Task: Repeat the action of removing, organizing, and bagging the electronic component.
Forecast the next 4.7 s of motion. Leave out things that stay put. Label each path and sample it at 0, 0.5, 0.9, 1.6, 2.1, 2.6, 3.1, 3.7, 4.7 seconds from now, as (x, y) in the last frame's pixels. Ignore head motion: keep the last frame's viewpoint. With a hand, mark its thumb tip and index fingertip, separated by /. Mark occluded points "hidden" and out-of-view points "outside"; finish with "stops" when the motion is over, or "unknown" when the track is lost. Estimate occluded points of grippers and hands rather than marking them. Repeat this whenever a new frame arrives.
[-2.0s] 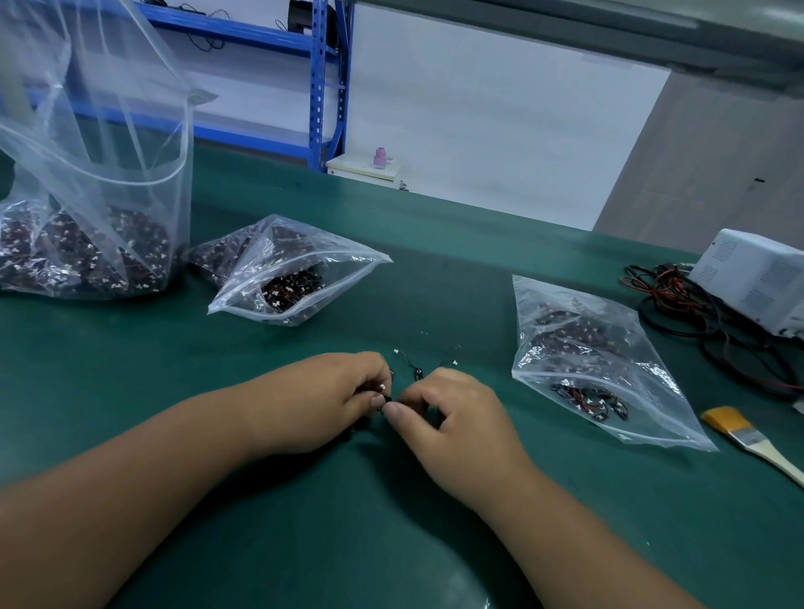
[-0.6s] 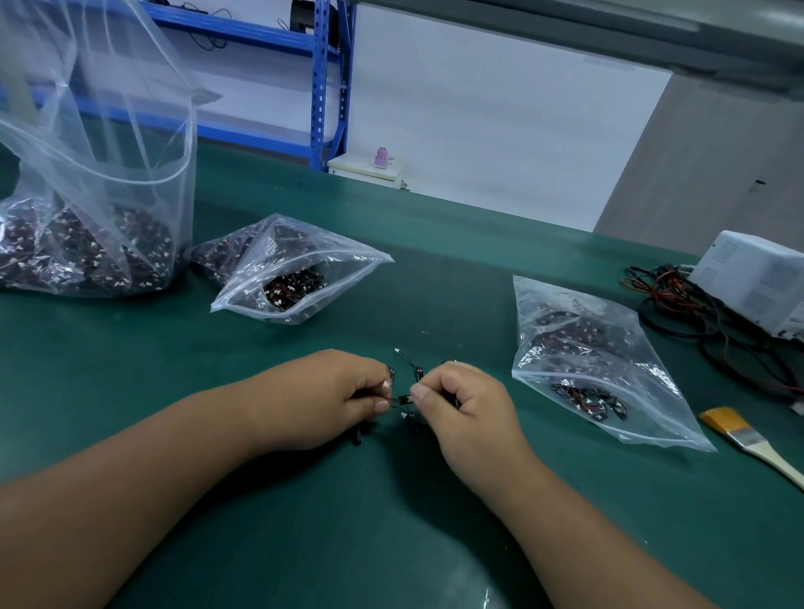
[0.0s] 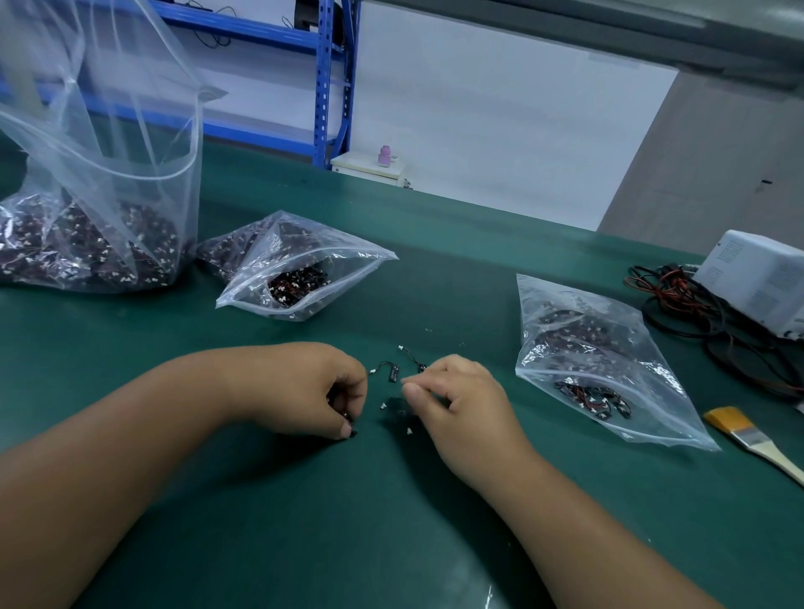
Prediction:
bunch of small wired components: (421, 419) (421, 419) (426, 414) (415, 396) (416, 409) stops
left hand: (351, 432)/(355, 418) (361, 429)/(352, 421) (360, 428)/(350, 421) (360, 427)/(354, 421) (366, 412)/(365, 411) (388, 395)/(399, 386) (363, 412)/(357, 411) (395, 400)/(398, 395) (370, 410)/(359, 409)
right hand: (407, 385)/(399, 384) (455, 404)/(423, 380) (419, 430)/(408, 416) (425, 383)/(421, 387) (458, 375)/(446, 375) (413, 385)/(417, 404) (468, 359)/(461, 372) (411, 386)/(412, 401) (461, 372)/(455, 376)

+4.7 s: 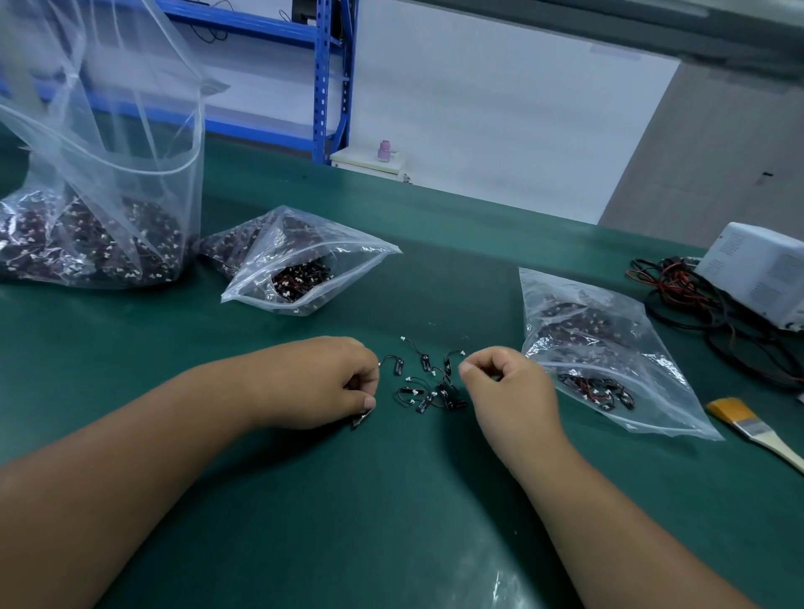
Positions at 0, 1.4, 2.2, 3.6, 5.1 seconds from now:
bunch of small wired components: (432, 397) (432, 397) (432, 397) (432, 397) (467, 361)
left hand: (375, 402)/(364, 402) (362, 435)/(375, 405) (381, 365)/(395, 349) (371, 368)/(373, 326) (401, 368)/(390, 322)
right hand: (465, 364)/(460, 369) (439, 366)/(427, 384) (423, 368)/(422, 381) (470, 358)/(460, 360) (454, 325)/(475, 345)

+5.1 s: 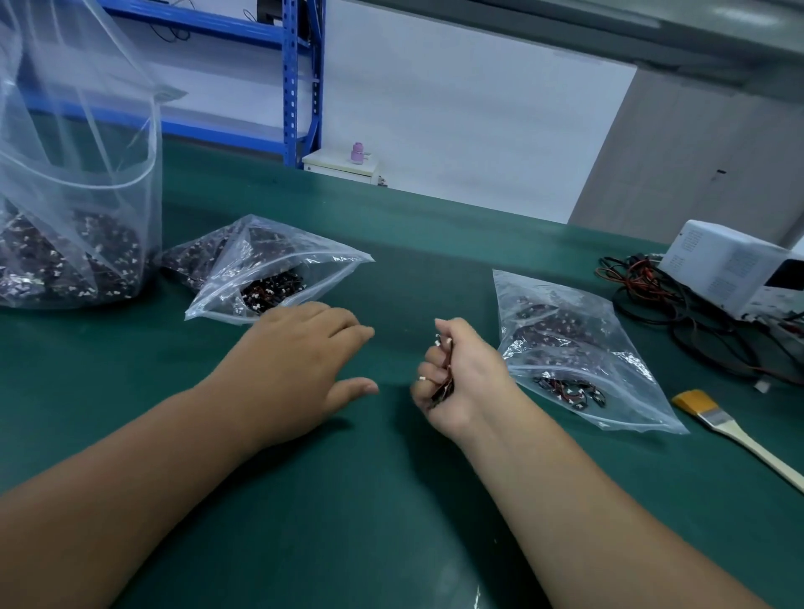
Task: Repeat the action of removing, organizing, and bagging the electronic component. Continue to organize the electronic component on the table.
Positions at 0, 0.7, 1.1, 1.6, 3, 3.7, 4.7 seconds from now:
bunch of small wired components: (441, 373) (431, 397) (536, 415) (578, 375) (557, 382) stops
tangled handful of wired components: hidden hidden hidden hidden (278, 284) (294, 291) hidden
flat clear zip bag of components: (574, 352) (574, 352) (574, 352) (561, 335) (567, 352) stops
left hand: (375, 381)/(365, 332) (416, 394)/(420, 357) (402, 400)/(392, 358) (392, 395)/(386, 365) (278, 312)/(285, 319) (310, 299)/(296, 286) (331, 317)/(319, 314)
right hand: (429, 332)/(450, 352) (404, 352)/(386, 347) (495, 387)/(505, 391) (572, 343)/(573, 346) (384, 378)/(382, 383) stops

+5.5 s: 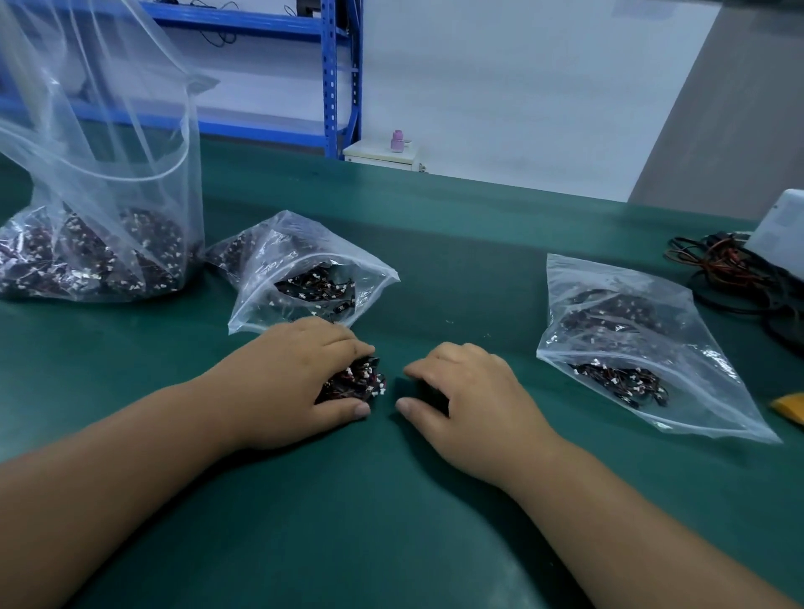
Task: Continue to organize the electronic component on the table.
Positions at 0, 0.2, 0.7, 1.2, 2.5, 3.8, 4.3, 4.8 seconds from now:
tangled handful of wired components: (353, 380) (369, 384) (373, 401) (376, 393) (364, 391) (366, 394) (371, 399) (369, 403)
small black wired component: hidden hidden hidden (396, 379) (417, 362) (417, 362) (417, 362) hidden
small black wired component: hidden hidden hidden hidden hidden (390, 379) (426, 362) (425, 361)
left hand: (370, 407)/(376, 346) (382, 404)/(382, 368) (392, 425)/(401, 374) (386, 389)/(382, 391) (361, 378)/(349, 379) (380, 398)/(364, 390) (376, 387)/(368, 389) (376, 387)/(373, 391)
right hand: (396, 397)/(401, 377) (388, 401)/(392, 382) (389, 396)/(390, 394) (411, 381)/(410, 395) (469, 344)/(456, 346) (410, 360)/(422, 386) (459, 340)/(469, 372) (473, 336)/(484, 363)

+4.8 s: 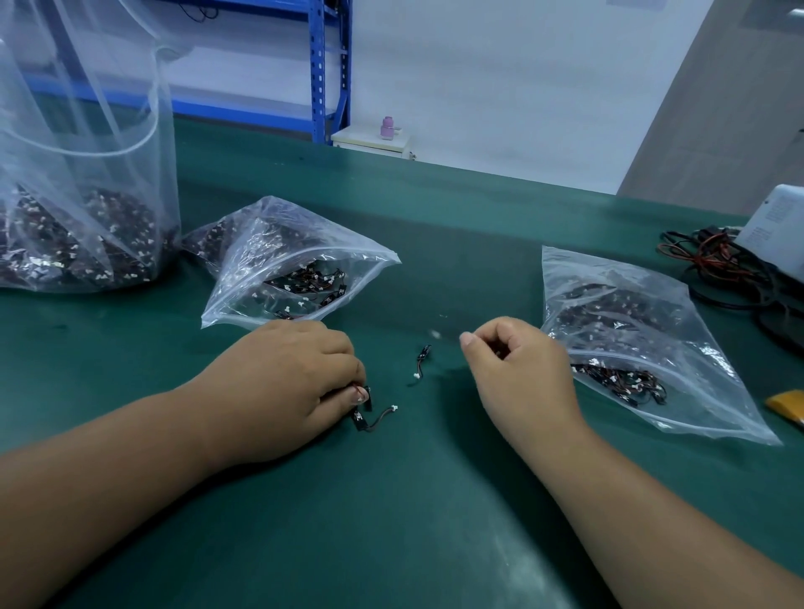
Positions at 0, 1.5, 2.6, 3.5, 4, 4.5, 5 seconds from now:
tangled handful of wired components: (359, 404) (356, 406) (368, 405) (353, 422) (352, 423) (350, 396) (360, 401)
left hand: (367, 388)/(364, 390) (359, 392)/(348, 396) (374, 398)/(362, 404) (371, 401)/(357, 405) (370, 400)/(357, 404) (372, 402)/(359, 390) (393, 421)/(380, 375)
right hand: (469, 332)/(481, 360) (491, 349)/(480, 352) (396, 391)/(420, 413) (494, 316)/(490, 337) (498, 311)/(498, 345) (482, 306)/(481, 336) (384, 364)/(389, 386)

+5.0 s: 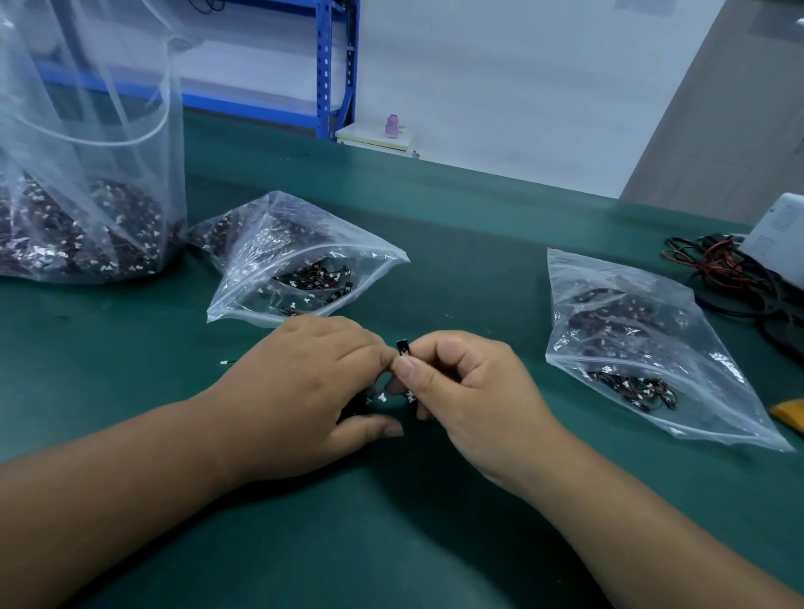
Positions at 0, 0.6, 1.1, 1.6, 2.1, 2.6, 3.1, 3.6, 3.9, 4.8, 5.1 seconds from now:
tangled handful of wired components: (367, 399) (372, 410) (387, 409) (377, 402) (367, 411) (367, 416) (382, 409) (386, 413) (385, 415) (352, 415) (372, 435)
small black wired component: hidden hidden hidden hidden (469, 337) (452, 359) stops
left hand: (400, 420)/(387, 374) (379, 412)/(389, 409) (389, 406)/(365, 409) (388, 405)/(368, 404) (386, 412)/(378, 412) (389, 422)/(393, 410) (395, 430)/(395, 413) (391, 429)/(397, 417) (390, 429)/(399, 414) (380, 418)/(362, 417) (390, 410)/(372, 411)
right hand: (392, 363)/(397, 385) (453, 385)/(440, 370) (411, 397)/(412, 410) (408, 379)/(406, 396) (486, 333)/(484, 343) (474, 338)/(474, 344) (491, 323)/(484, 327) (522, 340)/(511, 339) (525, 327)/(506, 322) (446, 382)/(461, 400) (383, 432)/(402, 423)

